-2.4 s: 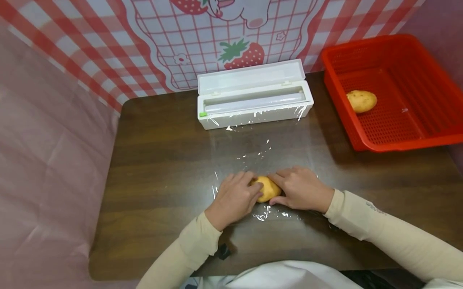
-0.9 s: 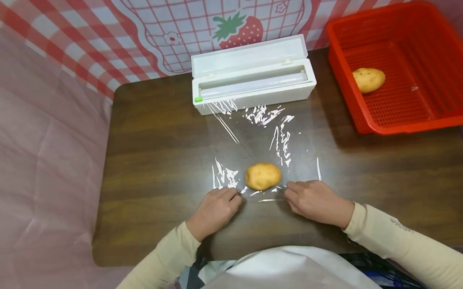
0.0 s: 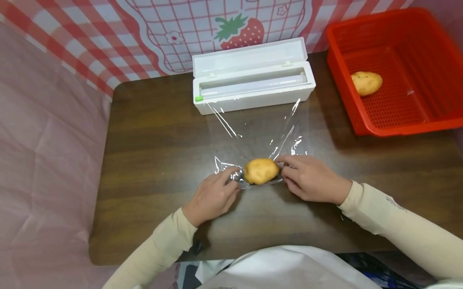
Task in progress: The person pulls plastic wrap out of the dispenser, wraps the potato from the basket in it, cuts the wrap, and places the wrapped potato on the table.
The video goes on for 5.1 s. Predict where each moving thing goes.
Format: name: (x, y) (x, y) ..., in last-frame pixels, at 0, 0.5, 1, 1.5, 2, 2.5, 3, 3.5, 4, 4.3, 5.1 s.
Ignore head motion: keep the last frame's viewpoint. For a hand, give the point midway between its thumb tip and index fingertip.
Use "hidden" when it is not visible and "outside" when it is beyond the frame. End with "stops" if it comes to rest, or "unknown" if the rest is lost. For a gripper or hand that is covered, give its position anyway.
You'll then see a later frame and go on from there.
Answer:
left hand: (243, 188) (246, 185) (245, 178) (247, 171) (249, 168) (249, 169) (254, 177) (261, 171) (263, 168) (263, 167) (260, 159)
right hand: (289, 178) (287, 173) (288, 171) (289, 167) (289, 166) (288, 167) (288, 166) (287, 168) (290, 157) (278, 172) (265, 164)

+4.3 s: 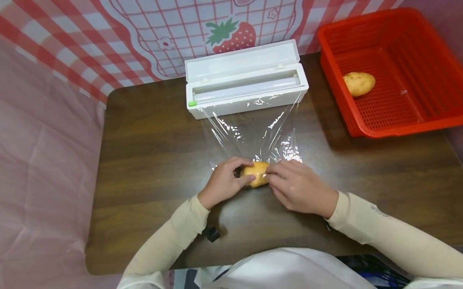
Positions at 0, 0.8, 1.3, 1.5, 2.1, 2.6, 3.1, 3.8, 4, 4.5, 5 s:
yellow potato: (257, 173) (256, 167) (260, 160) (259, 156) (256, 155) (257, 149) (253, 147) (256, 141) (254, 139) (253, 129) (253, 130)
clear plastic wrap sheet: (254, 147) (252, 142) (251, 138) (251, 134) (250, 134) (250, 129) (249, 128) (250, 121) (249, 121) (249, 120) (250, 127)
left hand: (259, 171) (255, 163) (261, 166) (258, 160) (257, 156) (259, 150) (256, 146) (257, 138) (257, 141) (255, 131) (254, 129)
right hand: (273, 176) (260, 168) (259, 159) (260, 149) (259, 155) (259, 147) (261, 148) (259, 141) (258, 139) (257, 128) (249, 110)

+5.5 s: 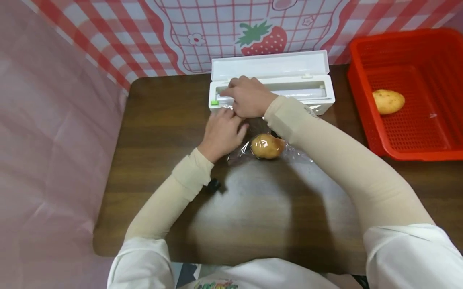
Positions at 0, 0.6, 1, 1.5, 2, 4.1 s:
green cutter slider: (215, 103) (217, 104) (218, 104) (232, 102) (268, 101) (327, 97)
left hand: (247, 122) (228, 105) stops
right hand: (232, 99) (227, 108) (229, 105) (241, 106) (283, 106) (273, 143)

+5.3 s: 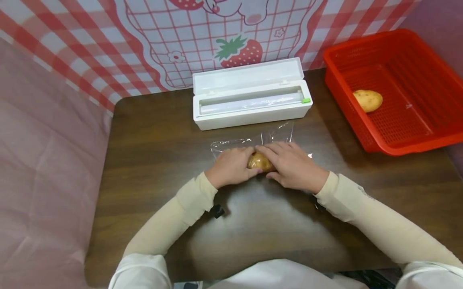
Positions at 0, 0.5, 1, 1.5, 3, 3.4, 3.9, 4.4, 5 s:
yellow potato: (260, 162) (259, 168) (256, 163) (254, 161) (255, 158) (257, 156) (254, 141) (260, 146) (264, 164)
clear plastic wrap sheet: (259, 152) (261, 159) (256, 159) (254, 159) (255, 158) (257, 156) (255, 141) (260, 149) (264, 165)
left hand: (263, 161) (261, 163) (256, 164) (250, 160) (254, 158) (256, 160) (263, 149) (271, 151) (276, 168)
right hand: (265, 162) (264, 168) (261, 160) (260, 161) (259, 159) (260, 159) (275, 118) (259, 139) (254, 147)

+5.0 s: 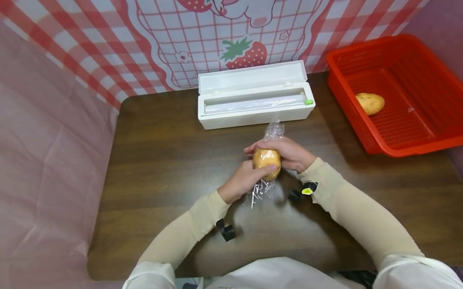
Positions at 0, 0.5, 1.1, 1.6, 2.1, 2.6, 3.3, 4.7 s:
clear plastic wrap sheet: (267, 164) (268, 171) (266, 176) (260, 181) (261, 180) (261, 171) (267, 173) (263, 171)
left hand: (279, 167) (282, 174) (280, 172) (275, 169) (276, 166) (272, 161) (269, 158) (265, 152)
right hand: (257, 146) (257, 147) (258, 147) (255, 158) (255, 159) (260, 143) (260, 146) (265, 145)

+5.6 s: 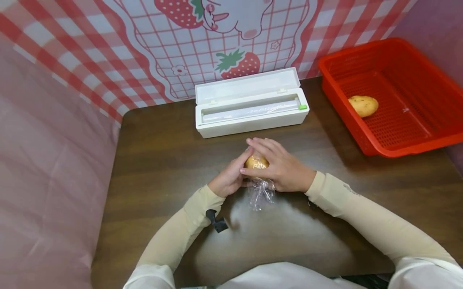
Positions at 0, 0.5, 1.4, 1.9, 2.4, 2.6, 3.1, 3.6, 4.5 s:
clear plastic wrap sheet: (260, 177) (257, 179) (257, 178) (259, 170) (257, 161) stops
left hand: (262, 152) (263, 154) (262, 159) (263, 159) (262, 157) (261, 157) (262, 158) (261, 158) (255, 145)
right hand: (257, 172) (254, 178) (255, 180) (254, 177) (252, 167) (253, 159) (254, 157) (253, 149) (256, 146)

